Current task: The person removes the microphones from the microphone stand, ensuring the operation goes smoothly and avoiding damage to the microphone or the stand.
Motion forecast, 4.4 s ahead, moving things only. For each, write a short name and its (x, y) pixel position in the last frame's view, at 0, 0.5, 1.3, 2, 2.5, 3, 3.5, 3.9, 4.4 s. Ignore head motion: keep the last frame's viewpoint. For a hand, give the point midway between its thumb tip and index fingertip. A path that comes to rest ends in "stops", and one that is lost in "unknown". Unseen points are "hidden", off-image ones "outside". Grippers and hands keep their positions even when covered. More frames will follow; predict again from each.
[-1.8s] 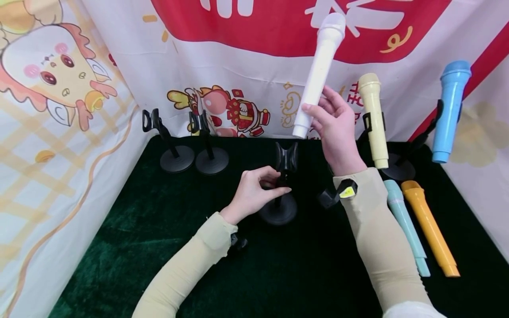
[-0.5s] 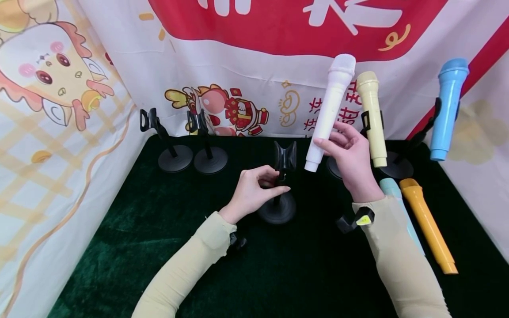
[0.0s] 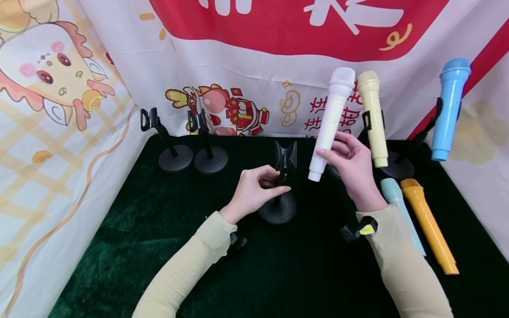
white toy microphone: (331, 123) (331, 140) (331, 159) (338, 175) (348, 187) (358, 197) (368, 208) (376, 216) (380, 220)
right hand: (319, 141) (321, 157) (326, 172) (334, 187) (345, 197) (356, 206) (367, 218) (375, 223) (381, 227)

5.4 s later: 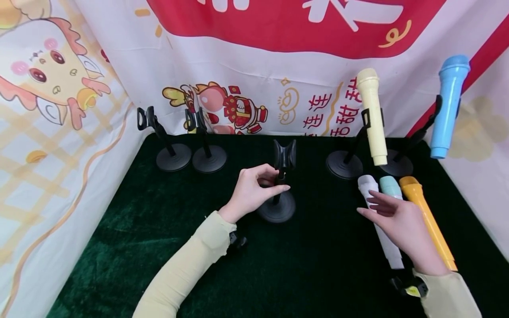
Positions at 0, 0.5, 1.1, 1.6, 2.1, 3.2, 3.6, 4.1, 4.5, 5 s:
right hand: (360, 199) (325, 177) (298, 165) (282, 161) (278, 164) (278, 167) (278, 168) stops

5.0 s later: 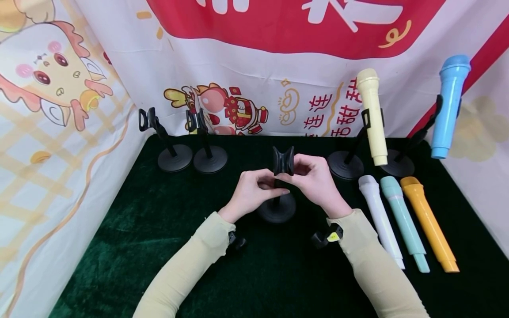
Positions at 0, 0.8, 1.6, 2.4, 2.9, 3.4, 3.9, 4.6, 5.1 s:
black microphone stand: (280, 185) (279, 185) (280, 185) (264, 177) (214, 170) (170, 172) (142, 170) (135, 171) (136, 170)
left hand: (280, 185) (279, 184) (280, 183) (265, 173) (215, 166) (167, 161) (140, 161) (132, 160) (130, 161)
right hand: (276, 171) (275, 172) (287, 165) (328, 158) (343, 157) (359, 153) (361, 146) (358, 139) (357, 138)

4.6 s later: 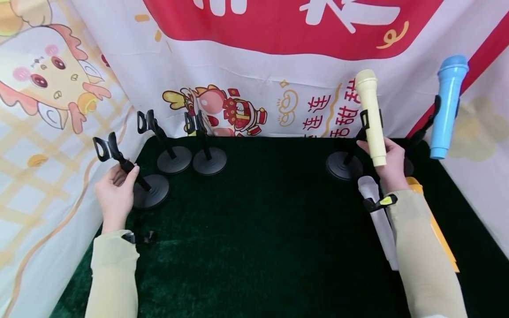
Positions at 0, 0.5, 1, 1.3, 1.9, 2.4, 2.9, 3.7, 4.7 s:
cream toy microphone: (372, 117) (372, 117) (372, 115) (373, 111) (369, 108) (354, 110) (327, 124) (287, 158) (285, 159)
black microphone stand: (357, 141) (357, 142) (356, 141) (355, 138) (350, 138) (335, 144) (314, 157) (281, 183) (281, 185)
left hand: (131, 162) (128, 163) (127, 165) (126, 169) (172, 174) (211, 175) (241, 173) (263, 180) (275, 176)
right hand: (358, 140) (356, 139) (356, 138) (354, 133) (349, 132) (336, 139) (312, 150) (284, 175) (299, 145)

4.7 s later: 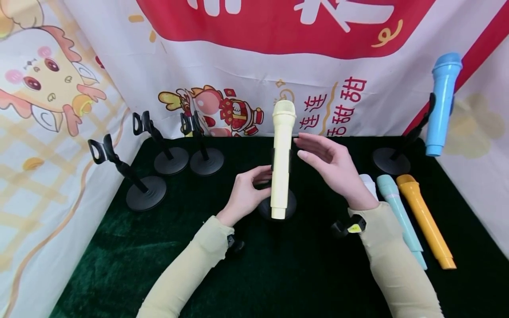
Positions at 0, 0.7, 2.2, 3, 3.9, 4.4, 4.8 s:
cream toy microphone: (282, 159) (281, 159) (282, 149) (282, 139) (282, 139) (281, 136) (282, 133)
right hand: (296, 144) (272, 147) (276, 136) (276, 127) (275, 139) (274, 136) (274, 133)

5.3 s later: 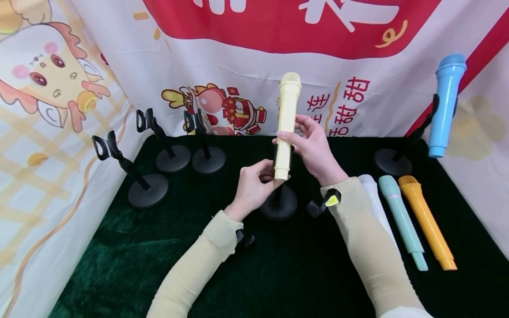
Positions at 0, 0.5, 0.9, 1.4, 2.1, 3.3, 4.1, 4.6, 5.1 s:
cream toy microphone: (286, 125) (286, 118) (287, 117) (287, 117) (294, 103) (341, 106) (349, 127) (354, 135) (353, 145)
right hand: (279, 125) (279, 117) (279, 119) (278, 129) (286, 116) (325, 118) (335, 137) (339, 146) (340, 154)

